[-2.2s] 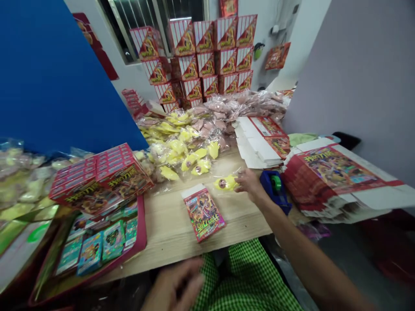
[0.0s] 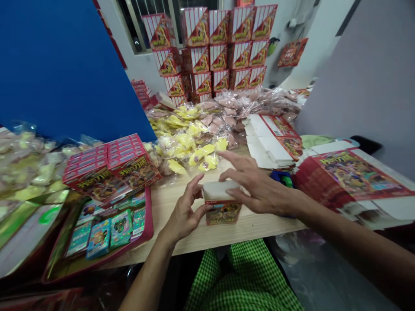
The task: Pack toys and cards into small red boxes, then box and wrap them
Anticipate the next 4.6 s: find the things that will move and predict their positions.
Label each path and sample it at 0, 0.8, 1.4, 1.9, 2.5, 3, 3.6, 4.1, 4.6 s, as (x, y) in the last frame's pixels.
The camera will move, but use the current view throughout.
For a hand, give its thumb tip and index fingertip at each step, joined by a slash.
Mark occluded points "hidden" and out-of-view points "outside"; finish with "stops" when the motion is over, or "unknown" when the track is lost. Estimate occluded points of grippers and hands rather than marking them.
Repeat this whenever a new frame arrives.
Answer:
small red printed box: (222, 206) (192, 222) (192, 222) (192, 222) (192, 222) (192, 222) (215, 206) (211, 209) (210, 207)
bunch of trading cards: hidden hidden hidden hidden hidden (145, 203) (253, 140) (209, 192) (209, 194)
left hand: (210, 203)/(202, 174) (120, 243)/(130, 225) (114, 236)/(124, 232) (103, 234)/(113, 227) (110, 235)/(118, 233) (136, 204)/(135, 208) (204, 196)/(204, 196) (198, 202)/(202, 206) (196, 201)/(202, 203)

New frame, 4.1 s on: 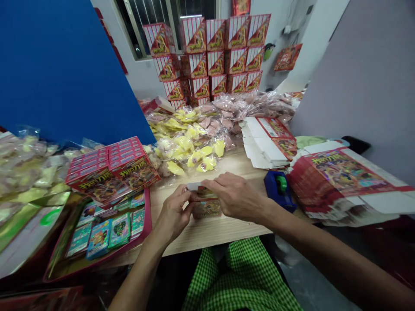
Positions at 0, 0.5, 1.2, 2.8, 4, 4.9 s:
small red printed box: (206, 206) (206, 204) (206, 202) hidden (237, 197) (242, 192)
left hand: (194, 201)/(198, 205) (192, 200)/(198, 201) (191, 204)/(191, 199) unknown
right hand: (215, 192)/(206, 191) (232, 203)/(223, 190) (227, 200)/(217, 192) (279, 202)/(271, 194) (252, 210)/(244, 202) (234, 201)/(238, 182)

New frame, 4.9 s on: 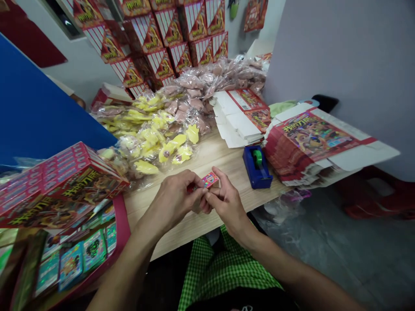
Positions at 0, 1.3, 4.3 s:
small red printed box: (210, 182) (59, 166) hidden
large red display box: (60, 192) (60, 192) (203, 168)
left hand: (204, 189)/(203, 192) (87, 205)/(35, 193) (125, 172)/(165, 192)
right hand: (204, 193)/(211, 168) (177, 174)/(182, 166) unknown

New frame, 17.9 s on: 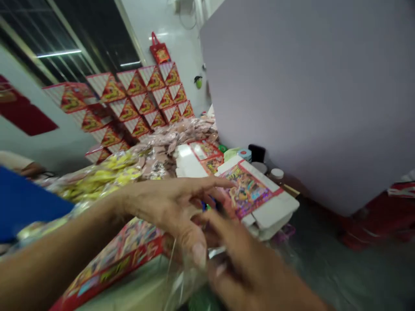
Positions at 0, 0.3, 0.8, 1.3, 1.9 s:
clear plastic wrapping bag: (188, 276) outside outside outside (32, 309)
left hand: (213, 238)/(228, 197) outside outside outside/(27, 297) outside

